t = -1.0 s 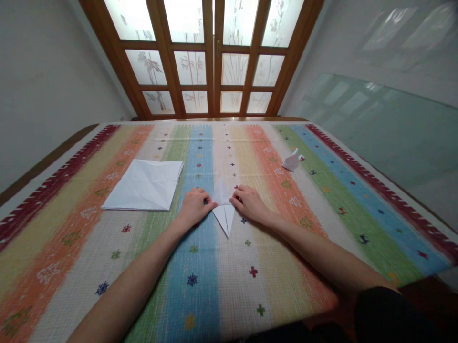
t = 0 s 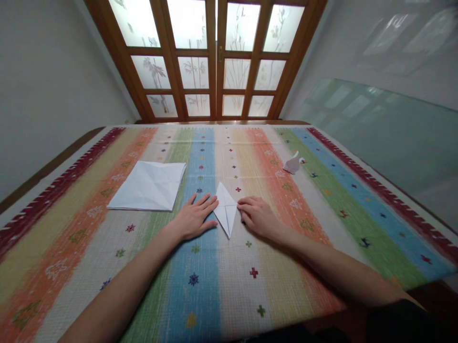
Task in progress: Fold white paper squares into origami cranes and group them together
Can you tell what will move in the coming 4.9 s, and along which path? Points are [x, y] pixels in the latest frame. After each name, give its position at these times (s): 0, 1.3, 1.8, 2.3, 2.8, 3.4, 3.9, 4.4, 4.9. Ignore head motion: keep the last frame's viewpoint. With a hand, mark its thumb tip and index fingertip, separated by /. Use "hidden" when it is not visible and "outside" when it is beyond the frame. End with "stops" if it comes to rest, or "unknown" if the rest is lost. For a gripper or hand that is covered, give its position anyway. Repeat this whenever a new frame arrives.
partly folded white paper crane: [225, 209] [230, 202] stops
left hand: [218, 223]/[220, 204] [225, 203]/[223, 203] [222, 200]/[222, 195] [219, 198]/[222, 197] [219, 199]/[223, 200] [227, 208]/[225, 203] [240, 227]/[232, 197] [218, 212]/[228, 204] [222, 204]/[221, 208]
right hand: [241, 211]/[236, 211] [239, 199]/[235, 201] [238, 197]/[234, 190] [238, 196]/[236, 196] [237, 201]/[235, 204] [240, 205]/[235, 205] [250, 209]/[239, 204] [236, 206]/[235, 208] [236, 205]/[239, 209]

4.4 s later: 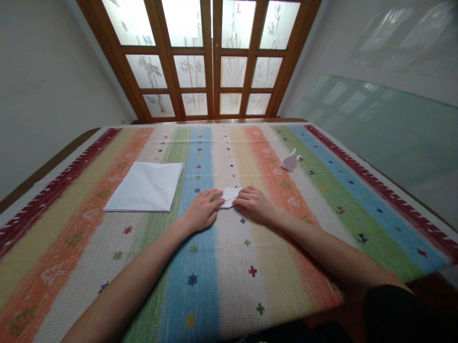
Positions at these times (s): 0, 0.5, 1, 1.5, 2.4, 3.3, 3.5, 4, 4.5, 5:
partly folded white paper crane: [228, 197] [228, 199] [229, 200] [225, 209] stops
left hand: [215, 211]/[226, 203] [220, 203]/[219, 207] [227, 213]/[222, 209] [213, 204]/[220, 209] [219, 208]/[214, 214] [229, 231]/[227, 211] [224, 224]/[222, 207] [224, 226]/[222, 205] [223, 213]/[222, 210] [220, 204]/[223, 195]
right hand: [234, 205]/[232, 207] [234, 204]/[237, 207] [236, 207]/[236, 210] [242, 203]/[231, 199] [230, 204]/[235, 206] [228, 199]/[221, 197] [228, 198]/[226, 201] [235, 207]/[227, 207] [229, 202]/[229, 196] [230, 205]/[226, 196]

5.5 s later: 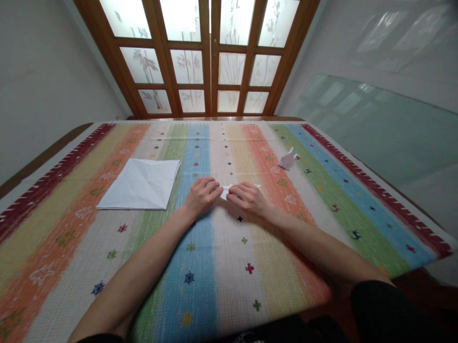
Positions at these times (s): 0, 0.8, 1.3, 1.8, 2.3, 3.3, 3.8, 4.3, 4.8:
partly folded white paper crane: [225, 192] [226, 195] [224, 196] [230, 195] [230, 199] [229, 199] [235, 199] [239, 198] [240, 196]
left hand: [219, 192]/[220, 193] [219, 199]/[214, 200] [209, 197]/[201, 196] [227, 217]/[228, 200] [227, 218]/[227, 200] [226, 218]/[227, 202] [232, 197]/[232, 191] [235, 201]/[233, 200] [234, 204]/[228, 199]
right hand: [229, 196]/[229, 201] [231, 200]/[235, 206] [231, 199]/[238, 203] [231, 199]/[230, 187] [231, 194]/[230, 198] [236, 203]/[230, 200] [241, 204]/[235, 191] [247, 198]/[245, 189] [254, 187]/[259, 178]

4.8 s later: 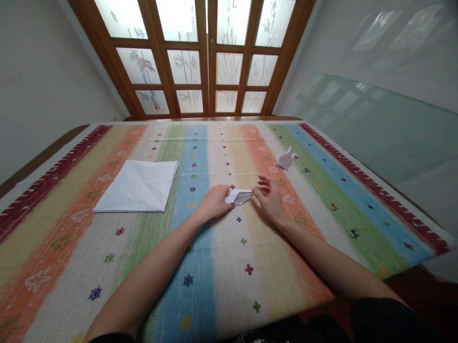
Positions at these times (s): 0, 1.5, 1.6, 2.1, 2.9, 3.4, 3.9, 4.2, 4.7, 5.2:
partly folded white paper crane: [238, 196] [223, 196] [223, 197] [224, 201] [224, 198] stops
left hand: [232, 205]/[227, 200] [221, 195]/[216, 188] [222, 195]/[217, 186] [221, 196]/[222, 192] [221, 197]/[222, 191] [218, 196]/[223, 192] [221, 199]/[223, 195] [220, 196]/[218, 193] [223, 196]/[211, 190] [220, 194]/[210, 194]
right hand: [253, 188]/[258, 178] [227, 196]/[230, 187] [227, 195]/[230, 187] [227, 194]/[227, 193] [227, 194]/[228, 192] [229, 192]/[227, 189] [231, 194]/[229, 194] [230, 193]/[229, 188] [227, 196]/[233, 185] [230, 196]/[233, 182]

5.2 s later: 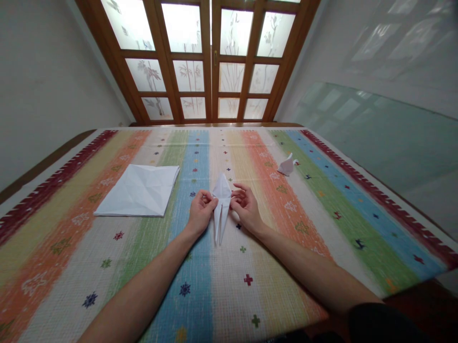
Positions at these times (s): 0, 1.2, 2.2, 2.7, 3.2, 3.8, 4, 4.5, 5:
partly folded white paper crane: [222, 203] [228, 198] [228, 194] [219, 197] [222, 197] [220, 198] stops
left hand: [220, 200]/[210, 199] [224, 204]/[218, 197] [231, 211]/[228, 200] [220, 200]/[216, 196] [223, 201]/[217, 194] [222, 201]/[211, 193] [222, 201]/[212, 196] [220, 199]/[215, 195] [220, 199]/[213, 188]
right hand: [230, 202]/[233, 187] [229, 199]/[235, 189] [228, 201]/[231, 193] [230, 204]/[228, 195] [225, 201]/[231, 192] [224, 202]/[228, 194] [223, 202]/[228, 195] [223, 202]/[229, 196] [226, 201]/[229, 190]

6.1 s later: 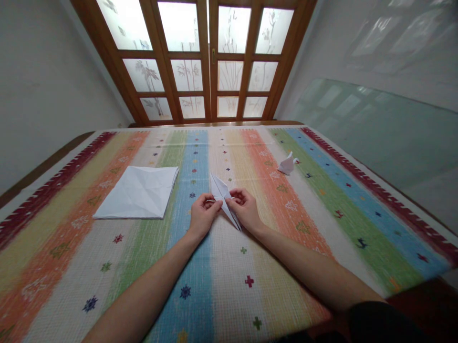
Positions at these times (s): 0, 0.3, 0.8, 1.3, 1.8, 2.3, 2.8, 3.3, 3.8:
partly folded white paper crane: [223, 199] [223, 202] [222, 203] [223, 204] [223, 204] [221, 205] [219, 205] [212, 203] [222, 208]
left hand: [223, 202]/[215, 201] [221, 200]/[213, 198] [220, 202]/[217, 193] [218, 202]/[222, 199] [220, 200]/[214, 196] [221, 202]/[211, 189] [220, 200]/[217, 202] [207, 193]/[199, 188] [223, 206]/[220, 199]
right hand: [226, 200]/[230, 195] [228, 199]/[229, 192] [226, 202]/[228, 192] [227, 199]/[228, 197] [226, 200]/[231, 194] [226, 200]/[230, 193] [222, 208]/[228, 195] [226, 214]/[227, 213] [231, 210]/[231, 213]

